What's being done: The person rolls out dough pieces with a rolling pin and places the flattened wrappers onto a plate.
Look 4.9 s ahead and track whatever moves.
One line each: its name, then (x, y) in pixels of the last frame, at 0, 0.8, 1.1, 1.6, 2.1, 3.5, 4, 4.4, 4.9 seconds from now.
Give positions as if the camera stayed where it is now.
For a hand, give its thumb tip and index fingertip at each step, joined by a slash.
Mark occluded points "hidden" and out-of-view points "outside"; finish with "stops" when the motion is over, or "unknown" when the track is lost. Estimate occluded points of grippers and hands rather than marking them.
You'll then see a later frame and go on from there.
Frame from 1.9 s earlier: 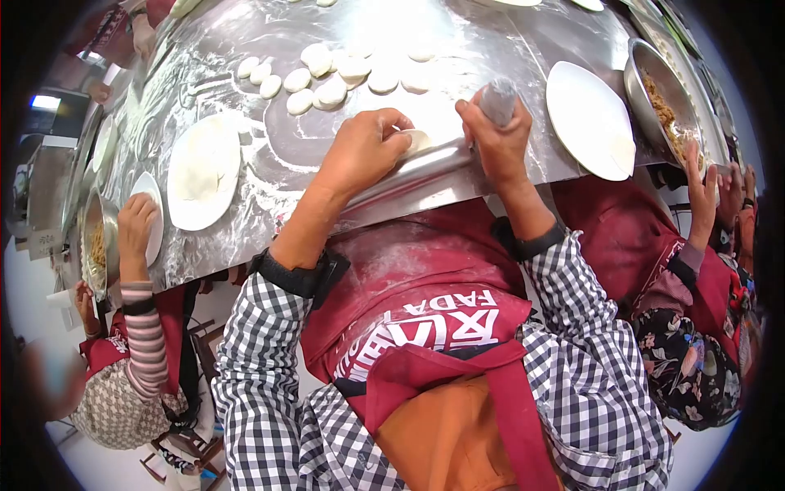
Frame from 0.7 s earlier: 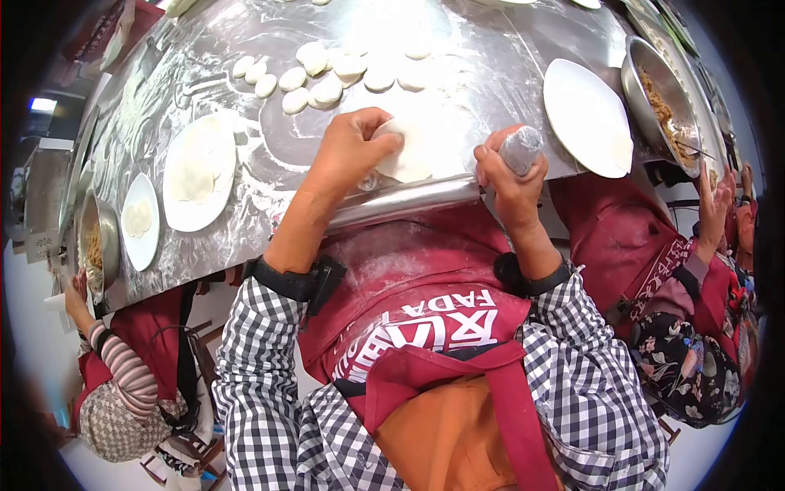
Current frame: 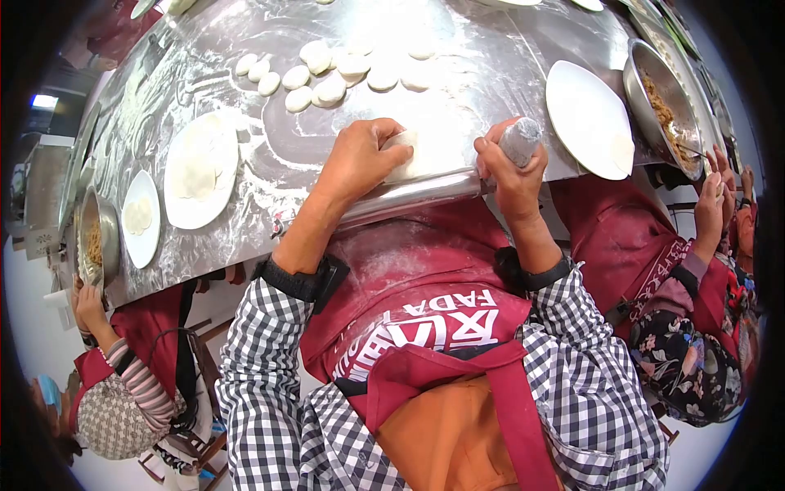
steel rolling pin with upright handle: (415, 193) (422, 209) (411, 166) (416, 197) (417, 205) (396, 203) (396, 200) (399, 201) (411, 199)
round dough wrapper: (405, 155) (408, 155) (410, 142) (409, 166) (405, 169) (244, 168) (203, 155) stops
round white dough piece: (330, 88) (330, 88) (330, 88) (330, 88) (330, 88) (330, 88) (330, 88) (334, 84) (409, 165)
left hand: (405, 150)/(400, 143) (399, 148)/(400, 138) (405, 139)/(402, 132) (400, 154)/(400, 149) (403, 153)/(400, 150) (231, 162)/(230, 150) (303, 87)/(296, 79) (330, 95)/(320, 88) (405, 155)/(402, 146)
right hand: (475, 140)/(490, 141) (483, 171)/(497, 171) (453, 98)/(466, 95) (475, 149)/(489, 150) (479, 157)/(493, 157) (473, 141)/(487, 145) (472, 139)/(488, 141) (471, 144)/(489, 145) (467, 143)/(491, 138)

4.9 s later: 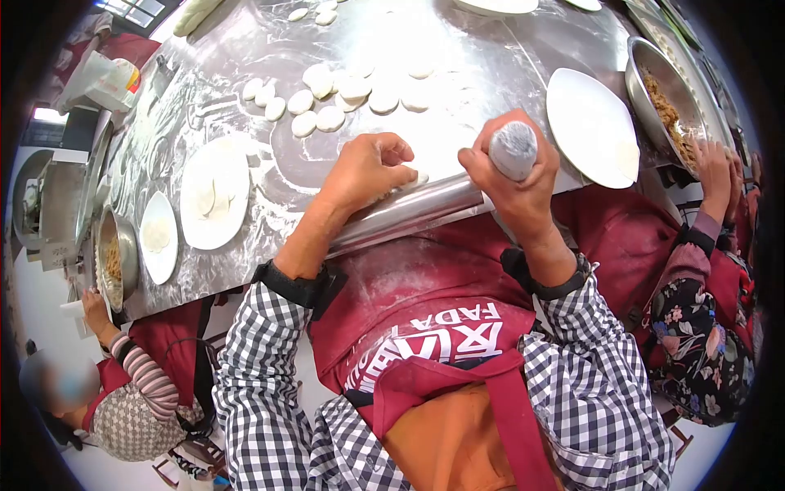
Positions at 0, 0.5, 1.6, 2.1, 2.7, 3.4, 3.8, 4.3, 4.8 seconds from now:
steel rolling pin with upright handle: (411, 209) (415, 210) (416, 212) (407, 190) (413, 205) (411, 214) (414, 221) (418, 227) (414, 205)
round white dough piece: (412, 179) (420, 181) (424, 179) (419, 164) (422, 174) (422, 180) (426, 183) (421, 178) (412, 176)
left hand: (408, 170)/(406, 161) (409, 170)/(409, 164) (412, 162)/(409, 156) (408, 164)/(405, 157) (407, 167)/(408, 162) (408, 167)/(407, 162) (413, 173)/(408, 165) (405, 171)/(401, 167) (393, 175)/(395, 169)
right hand: (461, 152)/(484, 145) (471, 159)/(485, 156) (471, 162)/(485, 159) (453, 124)/(466, 120) (465, 148)/(481, 146) (471, 165)/(486, 164) (477, 178)/(492, 177) (480, 192)/(497, 192) (465, 150)/(480, 149)

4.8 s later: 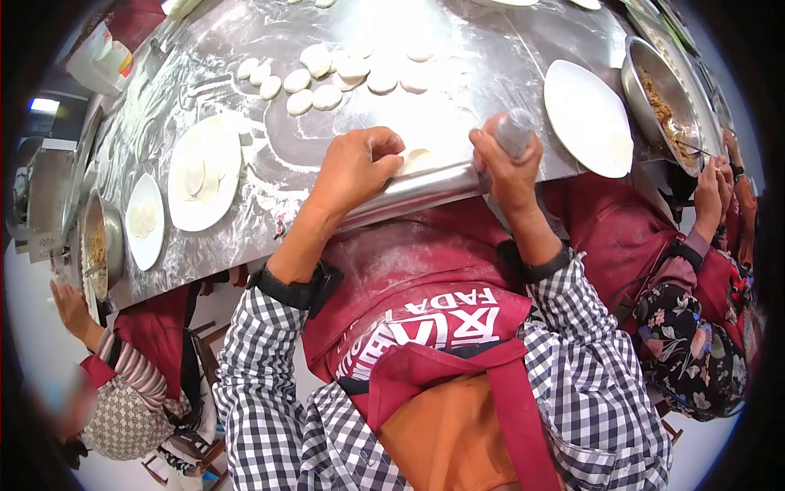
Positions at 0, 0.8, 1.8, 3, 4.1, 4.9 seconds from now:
steel rolling pin with upright handle: (415, 190) (413, 201) (412, 202) (411, 197) (405, 169) (410, 184)
round white dough piece: (415, 161) (392, 152) (404, 142) (402, 158) (412, 138) (411, 146)
left hand: (394, 159)/(396, 153) (378, 143)/(378, 135) (404, 142)/(404, 140) (384, 145)/(386, 140) (392, 140)/(394, 132) (401, 145)/(395, 141)
right hand: (469, 137)/(484, 137) (477, 159)/(490, 158) (477, 157)/(491, 156) (474, 143)/(484, 140) (451, 99)/(465, 99) (465, 130)/(476, 126)

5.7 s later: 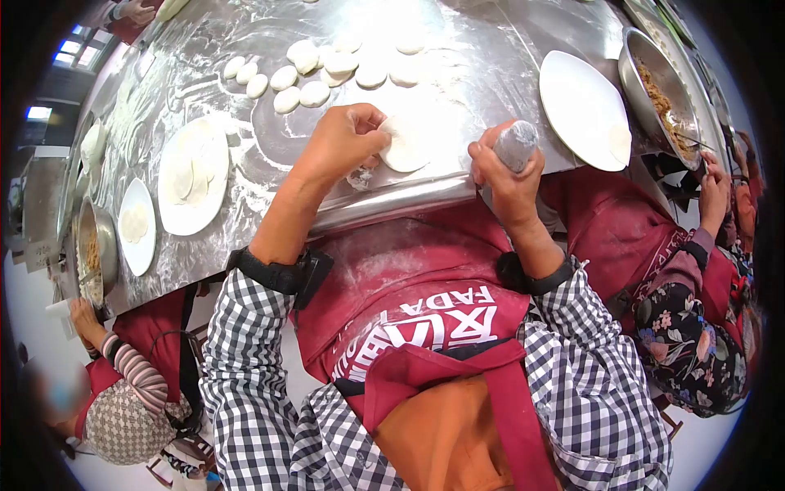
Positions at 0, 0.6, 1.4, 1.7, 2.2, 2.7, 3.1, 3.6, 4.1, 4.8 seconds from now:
steel rolling pin with upright handle: (405, 199) (405, 200) (397, 182) (397, 190) (392, 171) (397, 183) (398, 188) (402, 198) (400, 190) (399, 188)
round white dough piece: (405, 144) (411, 147) (400, 141) (400, 141) (394, 130) (399, 143) (398, 145) (397, 153) (399, 152) (389, 155)
left hand: (386, 139)/(388, 132) (398, 139)/(394, 137) (389, 146)/(385, 144) (395, 149)/(390, 137) (387, 139)/(382, 133) (388, 154)/(382, 151) (391, 153)/(387, 143) (386, 158)/(385, 152) (376, 158)/(382, 149) (368, 154)/(371, 150)
right hand: (470, 148)/(485, 149) (471, 149)/(483, 149) (455, 119)/(469, 120) (459, 129)/(474, 130) (443, 97)/(458, 96) (456, 119)/(472, 121) (461, 127)/(475, 128) (467, 144)/(482, 147) (462, 130)/(477, 131) (460, 126)/(478, 127)

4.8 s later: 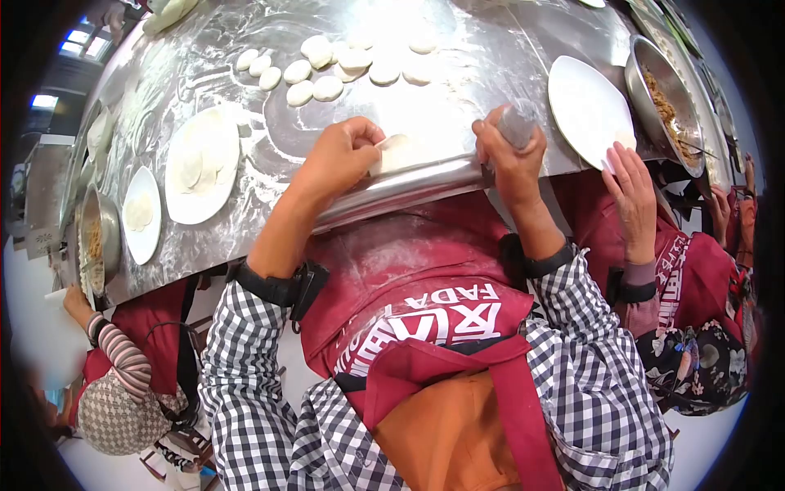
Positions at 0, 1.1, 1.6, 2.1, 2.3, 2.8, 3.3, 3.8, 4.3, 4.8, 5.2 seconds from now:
steel rolling pin with upright handle: (410, 184) (403, 197) (392, 194) (399, 194) (405, 194) (424, 185) (417, 167) (414, 165) (407, 157) (405, 154) (414, 189)
round white dough piece: (397, 153) (392, 161) (214, 143) stops
round white dough piece: (326, 88) (326, 88) (326, 88) (330, 89) (375, 119) (396, 146) (411, 141) (426, 137) (427, 121) (425, 117) (427, 146)
left hand: (380, 150)/(383, 147) (395, 157)/(394, 151) (176, 148)/(169, 133) (317, 95)/(320, 85) (358, 125)/(357, 114) (394, 144)/(380, 131) (409, 138)/(407, 135) (414, 135)/(411, 129) (417, 126)/(413, 123) (413, 128)/(411, 124) (404, 139)/(407, 136)
right hand: (472, 126)/(488, 128) (481, 149)/(495, 150) (476, 132)/(490, 136) (475, 138)/(491, 137) (475, 138)/(491, 137) (475, 133)/(488, 130) (462, 101)/(477, 100) (463, 103)/(477, 101) (451, 85)/(465, 83) (452, 83)/(466, 82) (475, 135)/(490, 132)

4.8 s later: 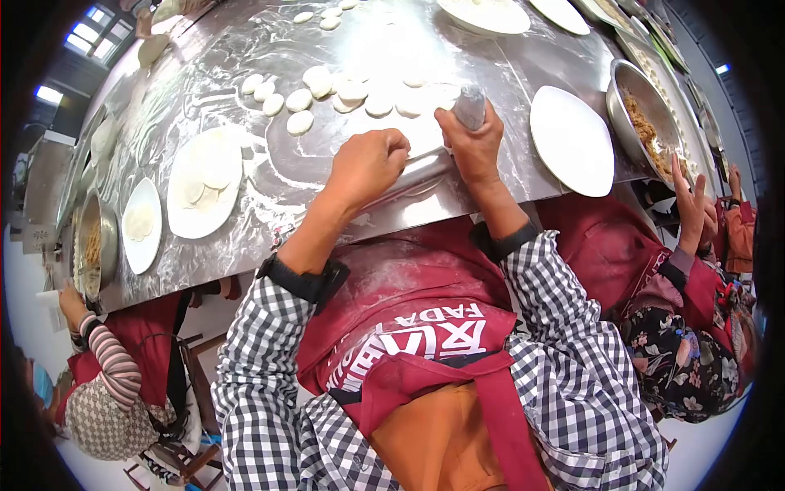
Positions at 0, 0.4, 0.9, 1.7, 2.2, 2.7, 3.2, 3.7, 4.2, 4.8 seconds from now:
steel rolling pin with upright handle: (395, 179) (402, 212) (405, 215) (396, 194) (404, 212) (402, 206) (397, 188) (394, 184) (401, 216) (399, 208)
round white dough piece: (413, 145) (415, 172) (412, 173) (410, 160) (405, 172) (407, 170) (411, 153) (409, 147) (394, 165) (389, 175)
left hand: (402, 155)/(400, 151) (394, 165)/(397, 163) (405, 159)/(400, 152) (402, 159)/(401, 156) (400, 162)/(398, 161) (402, 159)/(398, 156) (400, 155)/(397, 152) (402, 152)/(393, 147) (383, 158)/(385, 146) (376, 179)/(383, 169)
right hand: (438, 113)/(452, 112) (459, 161)/(473, 158) (463, 168)/(477, 167) (449, 134)/(462, 133) (460, 160)/(474, 157) (460, 155)/(472, 154) (445, 124)/(459, 122) (444, 116)/(461, 117) (464, 169)/(478, 169) (460, 155)/(472, 154)

